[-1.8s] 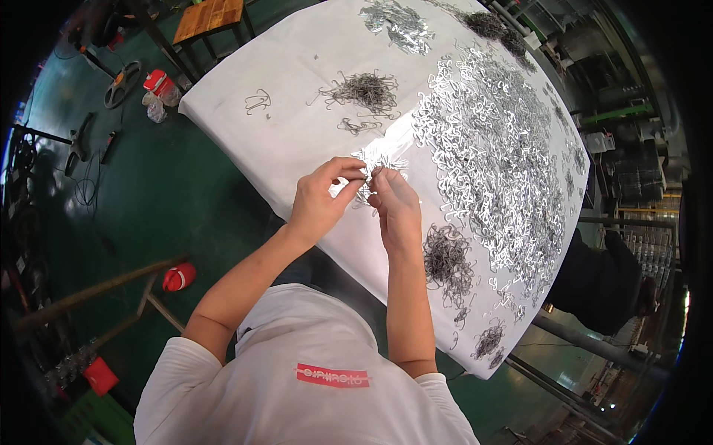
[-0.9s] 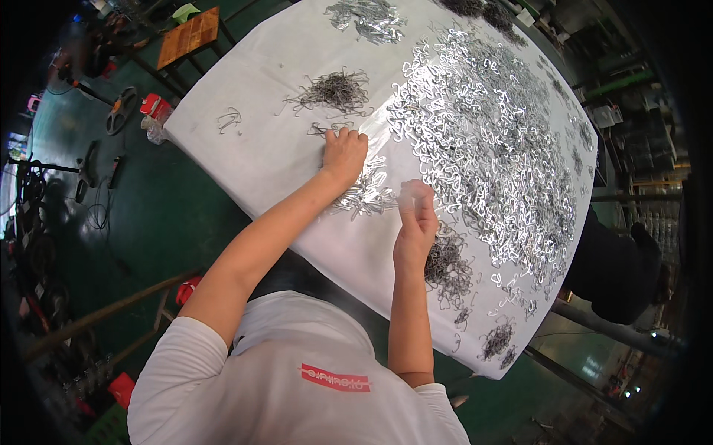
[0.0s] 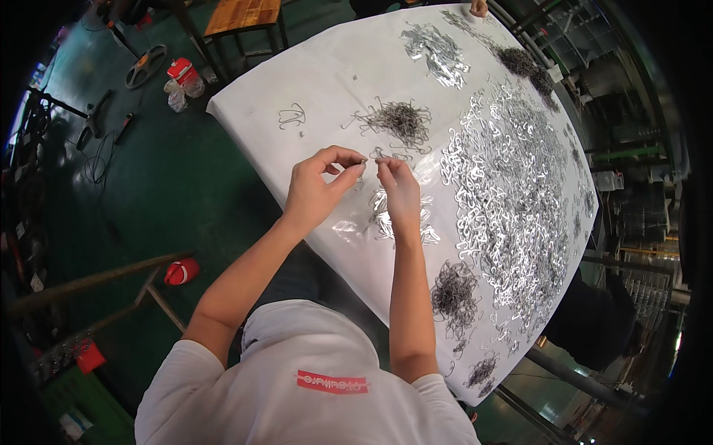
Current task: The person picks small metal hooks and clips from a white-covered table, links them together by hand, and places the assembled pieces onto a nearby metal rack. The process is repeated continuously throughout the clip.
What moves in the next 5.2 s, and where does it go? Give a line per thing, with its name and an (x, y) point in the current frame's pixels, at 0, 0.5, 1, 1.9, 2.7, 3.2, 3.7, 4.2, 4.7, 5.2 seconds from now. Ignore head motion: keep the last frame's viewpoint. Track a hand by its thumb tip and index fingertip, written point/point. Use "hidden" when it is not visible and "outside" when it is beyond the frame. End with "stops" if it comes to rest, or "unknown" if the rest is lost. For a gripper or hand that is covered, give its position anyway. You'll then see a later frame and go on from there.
chain of linked metal hooks and clips: (362, 172) (315, 173) (380, 202) (455, 250) (392, 180) (336, 167) (386, 188) (448, 228) (478, 236) (478, 239)
left hand: (358, 169)/(359, 161) (312, 169)/(313, 161) (367, 209)/(371, 192) (404, 204)/(404, 196) (390, 175)/(391, 166) (343, 152)/(342, 142) (385, 188)/(386, 180) (418, 212)/(424, 200) (413, 194)/(412, 187) (414, 195)/(412, 188)
right hand: (379, 166)/(377, 163) (345, 132)/(351, 131) (389, 205)/(402, 198) (464, 249)/(475, 251) (409, 180)/(412, 179) (387, 151)/(390, 151) (420, 172)/(414, 174) (464, 222)/(463, 223) (488, 233)/(491, 235) (486, 236)/(488, 236)

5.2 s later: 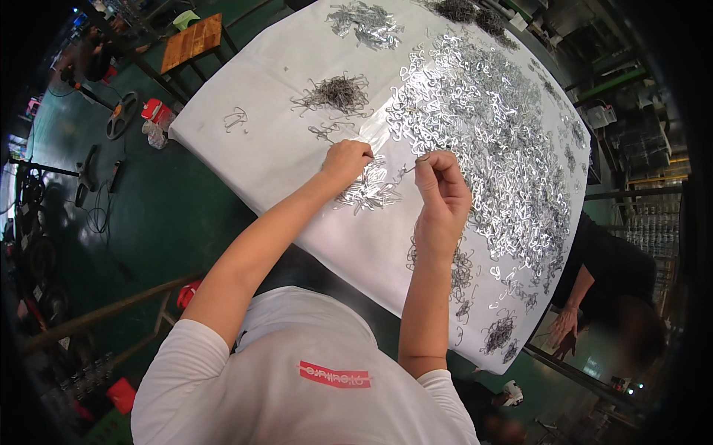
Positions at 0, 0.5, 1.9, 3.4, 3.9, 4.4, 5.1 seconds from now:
chain of linked metal hooks and clips: (408, 170) (360, 152) (249, 111) (395, 141) (402, 133) (368, 107) (165, 119)
left hand: (369, 160)/(367, 154) (357, 131)/(359, 125) (245, 83)/(250, 75) (354, 152)/(353, 148) (366, 140)/(366, 135) (381, 55)/(384, 48) (129, 94)/(153, 67)
right hand: (416, 165)/(420, 165) (367, 160)/(372, 160) (348, 120)/(351, 115) (429, 113)/(436, 107) (432, 112)/(436, 107) (380, 88)/(387, 88) (338, 124)/(337, 122)

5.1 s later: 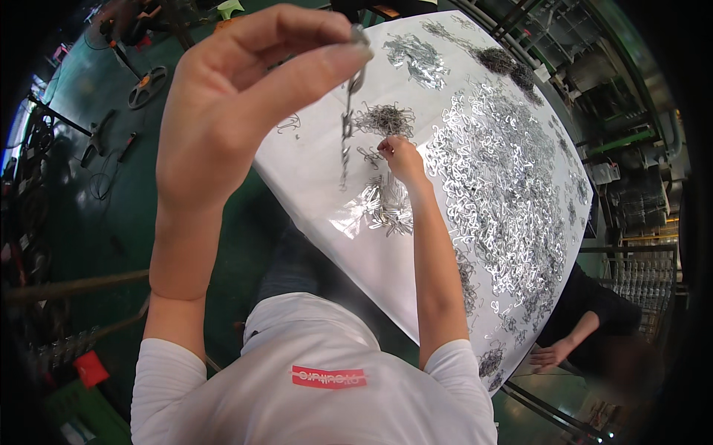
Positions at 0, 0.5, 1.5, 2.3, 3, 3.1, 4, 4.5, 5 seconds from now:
chain of linked metal hooks and clips: (349, 113) (276, 252) (322, 286) (337, 291) (335, 279) (335, 277) (324, 270) (323, 273) (331, 280)
dark wire hook: hidden hidden hidden hidden hidden hidden (370, 155) (362, 177) (338, 274)
left hand: (323, 69)/(342, 56) (271, 243)/(266, 226) (316, 288)/(315, 281) (380, 208)/(379, 204) (336, 270)/(338, 261) (333, 272)/(336, 263) (320, 275)/(320, 269) (323, 277)/(323, 271) (323, 280)/(324, 274)
right hand: (382, 150)/(382, 148) (380, 151)/(384, 147) (329, 283)/(330, 281) (335, 298)/(337, 294) (334, 285)/(337, 280) (332, 283)/(336, 279) (374, 154)/(378, 152) (365, 170)/(367, 169) (338, 276)/(340, 275)

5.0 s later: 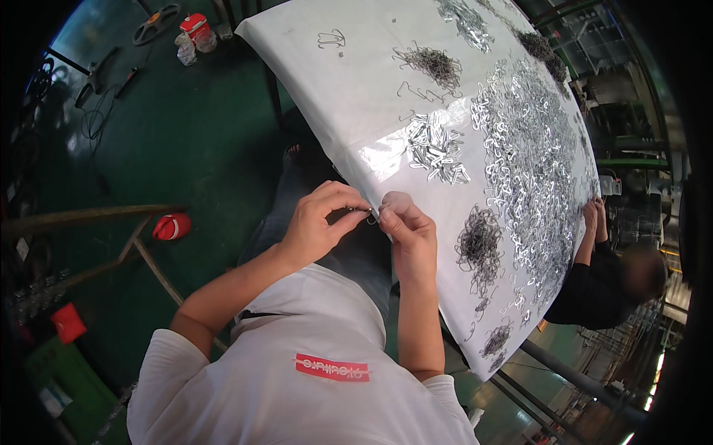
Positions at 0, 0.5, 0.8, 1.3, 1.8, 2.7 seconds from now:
chain of linked metal hooks and clips: (371, 215) (383, 215) (381, 216) (384, 221) (385, 206) (362, 201)
dark wire hook: (381, 208) (397, 217) hidden hidden hidden hidden
left hand: (359, 215)/(364, 206) (368, 207)/(375, 198) (407, 150)/(410, 145) (419, 153)/(421, 146) (390, 200)/(390, 188) (362, 206)/(366, 195)
right hand: (381, 211)/(384, 210) (388, 218)/(395, 220) (389, 226)/(397, 225) (388, 225)/(396, 226) (385, 214)/(390, 215) (417, 143)/(417, 142)

